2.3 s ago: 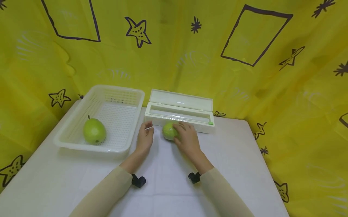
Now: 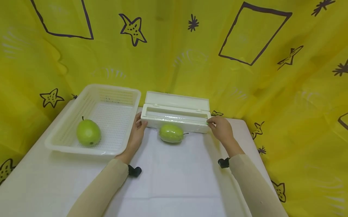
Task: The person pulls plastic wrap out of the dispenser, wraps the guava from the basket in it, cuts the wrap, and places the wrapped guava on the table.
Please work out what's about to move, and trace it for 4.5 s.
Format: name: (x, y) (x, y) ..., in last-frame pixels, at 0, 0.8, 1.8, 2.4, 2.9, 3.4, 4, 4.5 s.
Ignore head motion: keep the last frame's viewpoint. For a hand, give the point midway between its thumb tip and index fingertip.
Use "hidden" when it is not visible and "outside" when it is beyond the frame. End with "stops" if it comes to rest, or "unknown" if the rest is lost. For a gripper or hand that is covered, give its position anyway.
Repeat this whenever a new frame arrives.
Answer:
white plastic basket: (98, 120) (98, 120) (89, 118) stops
green cutter slider: (208, 122) (208, 123) (208, 123) (208, 123) (207, 123) (196, 121) (193, 120) (142, 114)
right hand: (211, 123) (210, 124) (211, 124) (211, 124) (209, 124) (199, 123) (193, 122) (146, 117)

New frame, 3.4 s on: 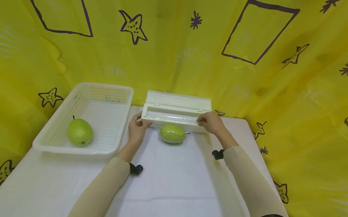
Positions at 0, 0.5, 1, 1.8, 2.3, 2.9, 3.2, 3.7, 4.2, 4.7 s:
green guava: (172, 134) (172, 134) (172, 134) (171, 136) (176, 143) (177, 144) (176, 146) (178, 151) (178, 146) (175, 142)
green cutter slider: (198, 121) (195, 120) (143, 114) (145, 116) stops
clear plastic wrap sheet: (173, 128) (173, 128) (172, 129) (170, 130) (173, 136) (172, 137) (173, 139) (177, 140) (178, 138) (174, 138)
left hand: (150, 117) (149, 116) (150, 118) (150, 117) (150, 122) (166, 130) (163, 131) (170, 141) (169, 141) (165, 137)
right hand: (201, 123) (195, 122) (147, 117) (172, 135) (179, 143) (180, 145) (178, 146) (200, 129) (199, 134) (187, 145)

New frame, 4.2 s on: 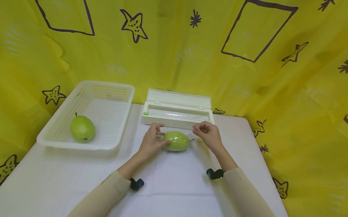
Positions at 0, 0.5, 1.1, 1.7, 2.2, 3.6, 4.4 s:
right hand: (197, 130) (185, 141) (178, 144) (180, 133) (176, 136) (181, 136) (187, 134)

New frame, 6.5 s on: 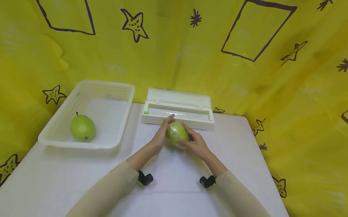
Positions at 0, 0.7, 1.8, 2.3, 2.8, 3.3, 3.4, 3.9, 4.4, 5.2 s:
green guava: (178, 134) (174, 133) (166, 124) (181, 130) (189, 134) (193, 140) (196, 141) (209, 139) (221, 141) (227, 143)
clear plastic wrap sheet: (178, 134) (174, 133) (166, 124) (181, 131) (189, 135) (193, 141) (196, 141) (209, 140) (221, 142) (227, 144)
left hand: (173, 117) (181, 124) (162, 115) (173, 123) (184, 123) (198, 124) (198, 123) (205, 134) (215, 136) (224, 139)
right hand: (183, 132) (179, 130) (185, 128) (189, 128) (197, 135) (201, 140) (203, 140) (218, 139) (232, 140) (238, 140)

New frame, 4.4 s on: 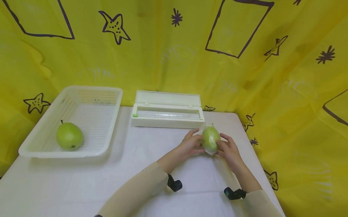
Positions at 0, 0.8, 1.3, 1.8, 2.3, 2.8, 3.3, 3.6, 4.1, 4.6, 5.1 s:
left hand: (205, 134) (214, 137) (206, 133) (178, 121) (117, 115) (58, 119) (48, 120) (54, 119) (61, 117) (118, 114) (151, 113)
right hand: (222, 137) (228, 137) (229, 136) (222, 125) (171, 117) (117, 120) (80, 125) (72, 129) (74, 128) (158, 111) (191, 115)

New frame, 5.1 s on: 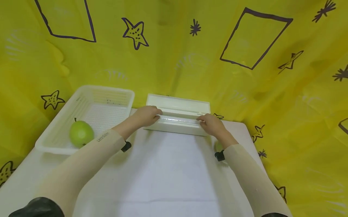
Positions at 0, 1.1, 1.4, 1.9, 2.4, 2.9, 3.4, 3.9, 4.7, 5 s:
clear plastic wrap sheet: (178, 120) (181, 119) (181, 119) (180, 117) (180, 117) (179, 116) (179, 114) (179, 112) (181, 110) (181, 108)
left hand: (162, 116) (167, 114) (167, 116) (159, 114) (158, 114) (154, 111) (155, 107) (155, 104) (155, 97) (155, 95)
right hand: (201, 121) (201, 119) (202, 119) (204, 118) (206, 119) (207, 116) (210, 113) (212, 109) (216, 104) (217, 102)

